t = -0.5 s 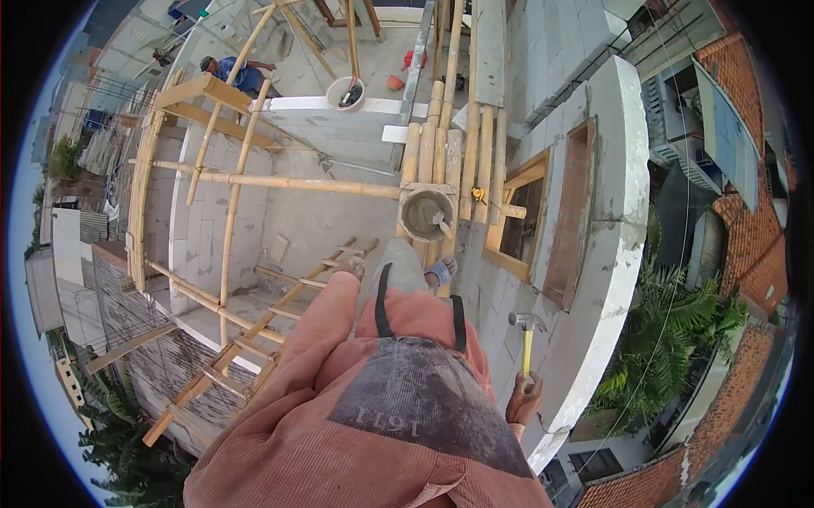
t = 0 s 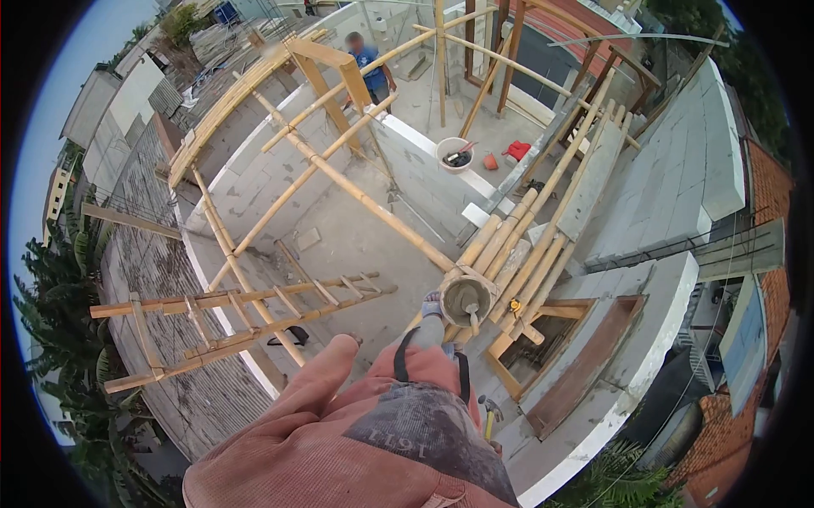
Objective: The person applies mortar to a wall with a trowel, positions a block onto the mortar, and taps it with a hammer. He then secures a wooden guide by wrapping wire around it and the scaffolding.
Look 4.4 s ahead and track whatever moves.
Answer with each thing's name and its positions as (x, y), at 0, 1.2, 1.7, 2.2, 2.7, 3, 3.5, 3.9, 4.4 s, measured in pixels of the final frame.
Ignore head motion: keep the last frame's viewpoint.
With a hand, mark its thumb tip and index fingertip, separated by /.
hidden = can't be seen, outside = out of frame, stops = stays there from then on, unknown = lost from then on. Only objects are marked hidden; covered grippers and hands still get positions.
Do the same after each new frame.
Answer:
yellow-handled claw hammer: (490, 422) hidden hidden hidden (487, 411) (507, 344) (500, 263) (493, 268) (496, 276)
left hand: (358, 342)/(357, 340) (379, 347)/(372, 344) (377, 338)/(374, 339) (381, 338)/(374, 338) (412, 335)/(394, 333) (412, 368)/(400, 341) (412, 360)/(404, 334) (415, 355)/(405, 332) (433, 323)/(422, 317)
right hand: (481, 440)/(488, 442) (487, 418)/(493, 420) (486, 419)/(492, 421) (479, 430)/(484, 431) (478, 424)/(481, 426) (500, 360)/(506, 361) (500, 279)/(506, 273) (498, 286)/(504, 281) (479, 316)/(488, 323)

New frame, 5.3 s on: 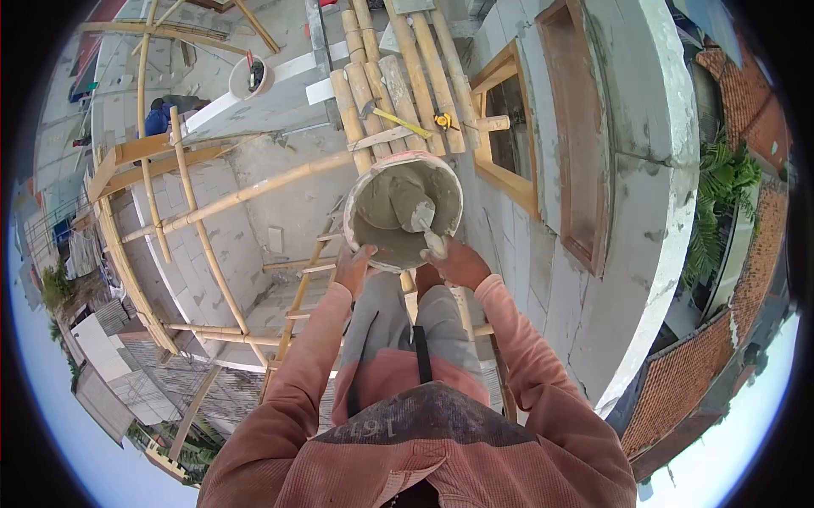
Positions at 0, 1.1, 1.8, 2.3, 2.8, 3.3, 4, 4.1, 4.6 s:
mortar bucket: (403, 211) (544, 258) (529, 212) (521, 233) (555, 295) (558, 346) (564, 364) (565, 353) (556, 345)
wooden-handled trowel: (425, 224) (580, 272) (517, 304) (522, 283) (535, 353) (543, 393) (534, 386) (533, 391) (546, 401)
left hand: (373, 244)/(370, 232) (483, 271)/(485, 233) (467, 227)/(476, 171) (463, 246)/(477, 196) (511, 323)/(509, 303) (523, 378)/(522, 363) (532, 389)/(529, 384) (529, 377)/(527, 376) (519, 376)/(516, 359)
right hand: (432, 259)/(443, 239) (566, 348)/(586, 332) (528, 351)/(524, 357) (503, 362)/(511, 350) (508, 433)/(508, 406) (516, 449)/(518, 430) (512, 429)/(537, 428) (509, 432)/(533, 431) (526, 450)/(515, 438)

